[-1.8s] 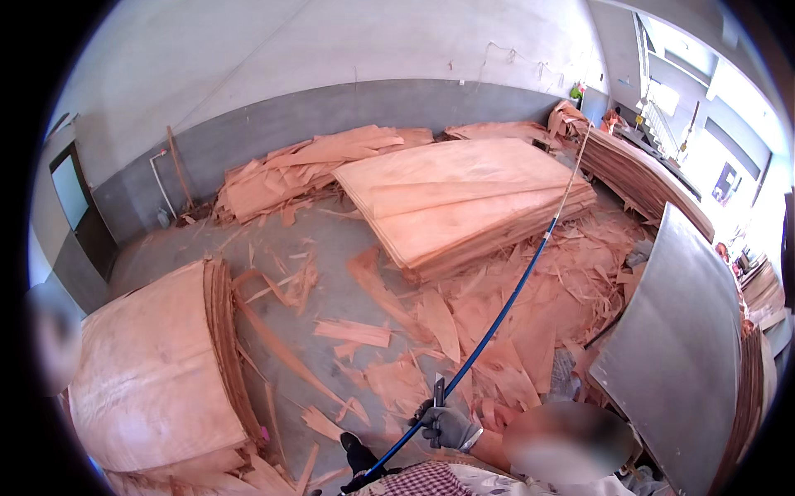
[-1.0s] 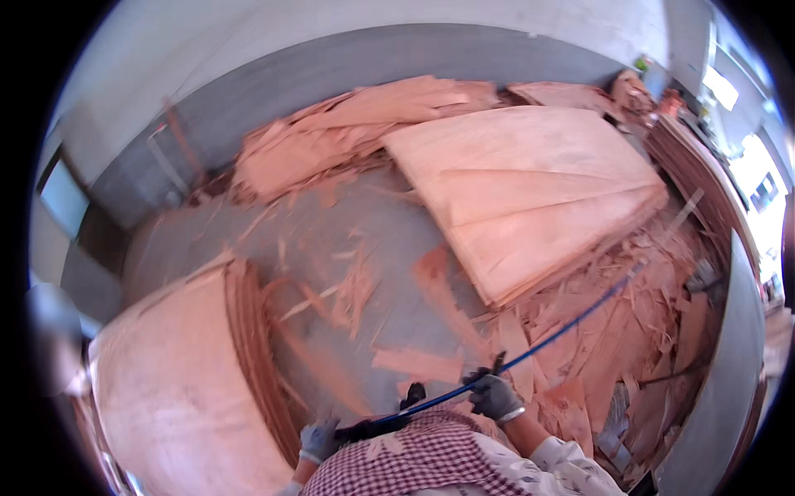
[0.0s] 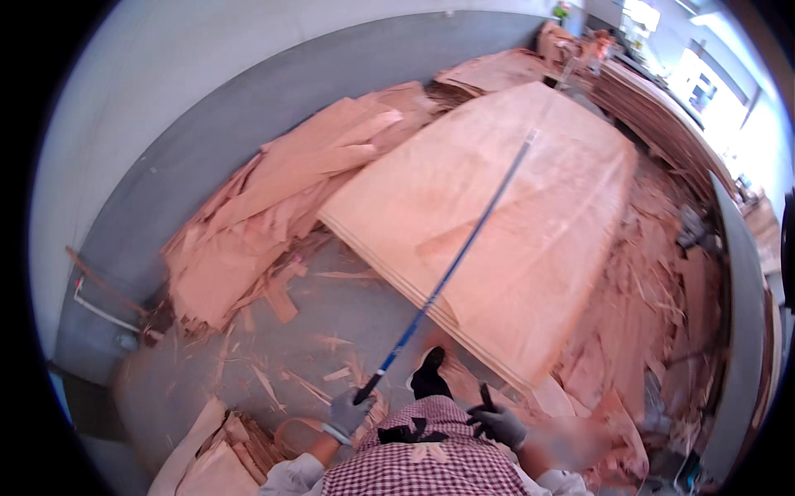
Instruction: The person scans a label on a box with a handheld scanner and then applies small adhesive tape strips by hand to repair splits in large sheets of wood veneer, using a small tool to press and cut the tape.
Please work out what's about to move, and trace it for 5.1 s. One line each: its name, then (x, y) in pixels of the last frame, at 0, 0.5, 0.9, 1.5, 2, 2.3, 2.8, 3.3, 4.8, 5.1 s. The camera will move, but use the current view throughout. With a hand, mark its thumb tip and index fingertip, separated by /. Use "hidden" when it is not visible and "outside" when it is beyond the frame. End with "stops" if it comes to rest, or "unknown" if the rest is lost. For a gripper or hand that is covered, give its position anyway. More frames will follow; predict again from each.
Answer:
long blue pole: (482, 223) (478, 187) (470, 194) (452, 214) (472, 182) (483, 162) (524, 165) (541, 173) (413, 182) (408, 182)
small black utility knife: (486, 397) (453, 308) (440, 285) (418, 253) (443, 256) (490, 266) (535, 274) (475, 209) (441, 227) (420, 229)
large veneer sheet with a hole: (497, 217) (497, 217) (497, 217) (458, 236) (474, 210) (486, 187) (512, 168) (500, 170) (476, 157) (474, 157)
left hand: (374, 399)/(363, 401) (372, 322)/(364, 329) (362, 313)/(353, 316) (331, 307)/(324, 309) (334, 304)/(330, 310) (344, 301)/(338, 307) (398, 300)/(390, 304) (423, 324)/(411, 317) (397, 181)/(397, 208) (393, 181)/(394, 205)
right hand: (478, 412)/(470, 415) (450, 311)/(458, 318) (439, 288)/(443, 296) (422, 259)/(421, 256) (440, 261)/(445, 260) (481, 273)/(492, 269) (524, 285)/(529, 281) (474, 220)/(475, 214) (428, 220)/(426, 227) (394, 226)/(421, 233)

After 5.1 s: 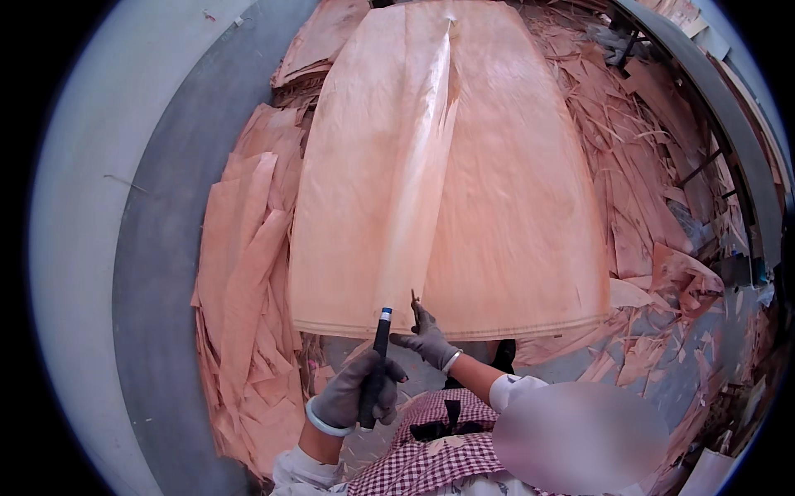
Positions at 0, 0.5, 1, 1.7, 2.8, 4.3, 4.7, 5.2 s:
long blue pole: (383, 332) (383, 339) (412, 342) (439, 356) (622, 339) hidden hidden hidden
small black utility knife: (415, 306) (456, 292) (405, 286) (456, 290) (622, 272) hidden hidden hidden
large veneer sheet with a hole: (391, 161) (396, 155) (377, 154) (386, 146) (465, 150) hidden hidden hidden
left hand: (367, 353)/(398, 379) (383, 361)/(392, 370) (416, 338)/(414, 357) (434, 330)/(446, 347) (409, 336)/(412, 336) (773, 309)/(780, 304) (781, 300)/(785, 296) (782, 278)/(786, 272)
right hand: (392, 335)/(417, 303) (440, 313)/(448, 298) (407, 319)/(410, 295) (446, 295)/(438, 297) (612, 293)/(611, 287) unknown

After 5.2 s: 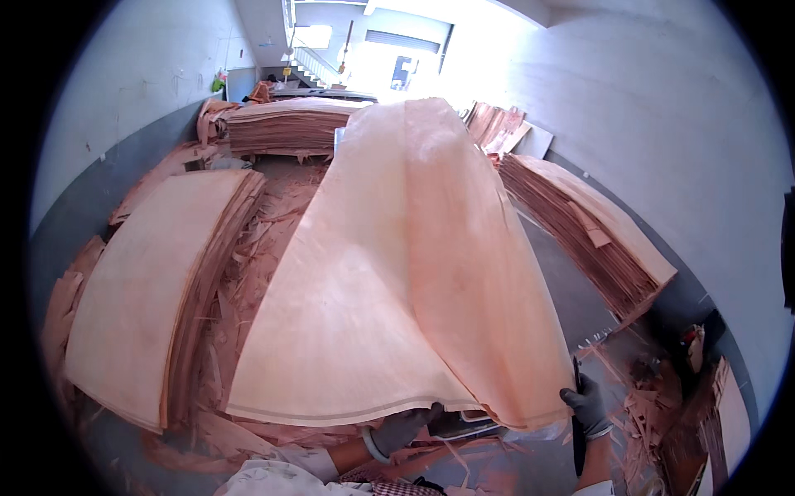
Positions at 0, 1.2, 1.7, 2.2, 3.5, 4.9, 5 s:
long blue pole: (579, 446) (595, 355) (592, 353) (589, 361) (575, 362) (552, 295) (549, 288)
small black utility knife: (576, 373) (585, 332) (581, 326) (578, 335) (579, 371) hidden hidden
large veneer sheet with a hole: (410, 254) (468, 258) (465, 259) (458, 260) (473, 261) (550, 244) (549, 243)
left hand: (429, 422)/(443, 406) (380, 409)/(374, 408) (385, 401)/(381, 402) (374, 405)/(377, 410) (488, 364)/(463, 368) (612, 280)/(609, 278) (612, 286)/(609, 284)
right hand: (566, 391)/(566, 380) (582, 341)/(581, 336) (578, 335)/(577, 328) (576, 342)/(575, 334) (577, 377)/(577, 375) (584, 380)/(579, 379) (584, 381)/(578, 380)

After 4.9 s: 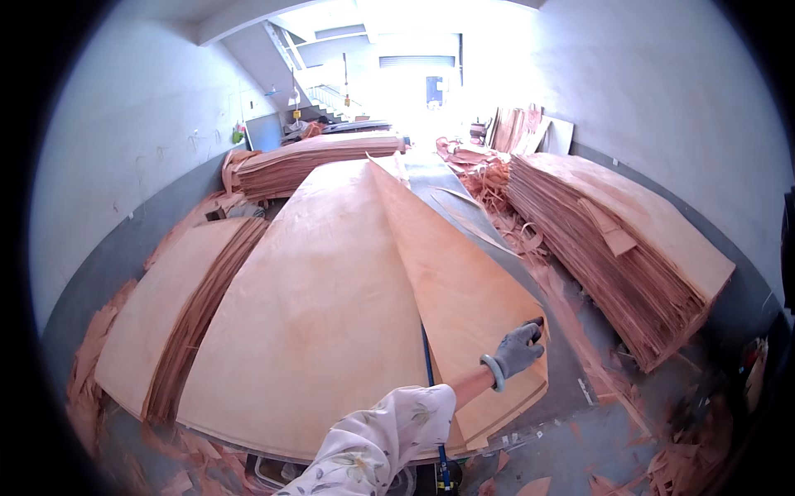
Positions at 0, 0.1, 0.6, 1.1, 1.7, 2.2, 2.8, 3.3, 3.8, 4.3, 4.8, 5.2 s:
long blue pole: (429, 362) (426, 352) (425, 312) (429, 296) (457, 272) (461, 282) (468, 275) (479, 255) (489, 264) (440, 271) (372, 285) (372, 285)
small black utility knife: hidden hidden hidden hidden (517, 464) (519, 450) (534, 448) (549, 397) (561, 411) (504, 434) outside outside
large veneer sheet with a hole: (366, 291) (378, 288) (409, 290) (409, 294) (384, 301) (386, 308) (376, 299) (387, 286) (400, 290) (385, 296) (414, 308) (377, 326)
left hand: (538, 347)/(532, 343) (550, 353)/(544, 349) (576, 379)/(570, 375) (563, 411)/(563, 393) (281, 459)/(278, 455) (268, 457)/(267, 455) (278, 467)/(280, 462) (313, 435)/(308, 433) (317, 450)/(320, 456) (321, 449)/(317, 453) (312, 442)/(312, 448) (369, 437)/(356, 431)
right hand: outside/(445, 495) outside/(447, 495) outside/(458, 493) (467, 494)/(462, 488) (503, 475)/(505, 470) (507, 467)/(508, 457) (525, 459)/(527, 450) (543, 408)/(544, 401) (554, 421)/(554, 415) (496, 443)/(497, 435) outside outside

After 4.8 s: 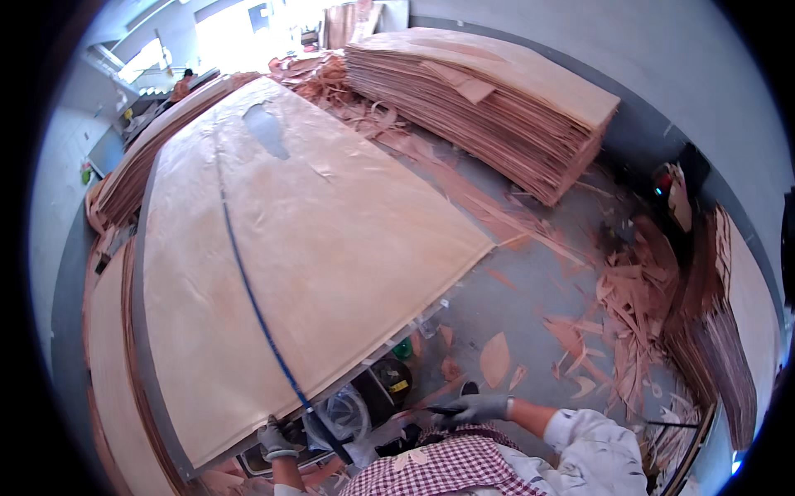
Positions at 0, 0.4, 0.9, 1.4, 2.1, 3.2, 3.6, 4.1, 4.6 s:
small black utility knife: (443, 410) (567, 390) (623, 339) (601, 256) (562, 199) (525, 186) (469, 130) (409, 107) (341, 110)
large veneer sheet with a hole: (273, 236) (275, 258) stops
white tape strip: hidden hidden hidden hidden hidden hidden (480, 134) (405, 122) (346, 118)
left hand: (268, 415)/(272, 420) (297, 382)/(285, 383) (414, 304)/(389, 290) (373, 332)/(352, 315) (494, 382)/(488, 376) (461, 320)/(457, 327) (481, 132)/(477, 136) (399, 138)/(393, 139) (346, 176)/(331, 181)
right hand: (448, 425)/(439, 422) (570, 402)/(555, 395) (616, 331)/(609, 335) (601, 261)/(599, 269) (567, 203)/(567, 207) (531, 190)/(528, 195) (486, 136)/(473, 133) (416, 114)/(412, 120) (347, 116)/(345, 119)

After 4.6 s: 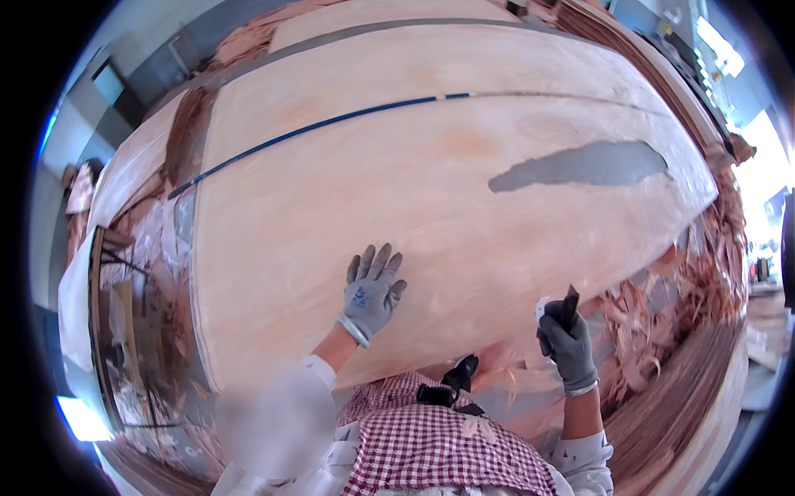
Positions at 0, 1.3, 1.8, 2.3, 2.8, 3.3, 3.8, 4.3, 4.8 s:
small black utility knife: (568, 308) (444, 240) (463, 241) (451, 265) (553, 255) (524, 277) (613, 227) (602, 236) (685, 260)
white tape strip: (543, 316) (426, 250) (440, 252) (440, 262) (527, 252) (513, 316) (602, 226) (602, 246) (681, 255)
left hand: (401, 285)/(397, 255) (403, 263)/(393, 234) (410, 271)/(407, 241) unknown
right hand: (545, 319)/(543, 314) (442, 256)/(448, 259) (458, 258)/(463, 262) (453, 277)/(460, 280) (541, 266)/(540, 262) (523, 285)/(522, 289) (607, 235)/(603, 229) (608, 246)/(608, 246) (685, 265)/(684, 258)

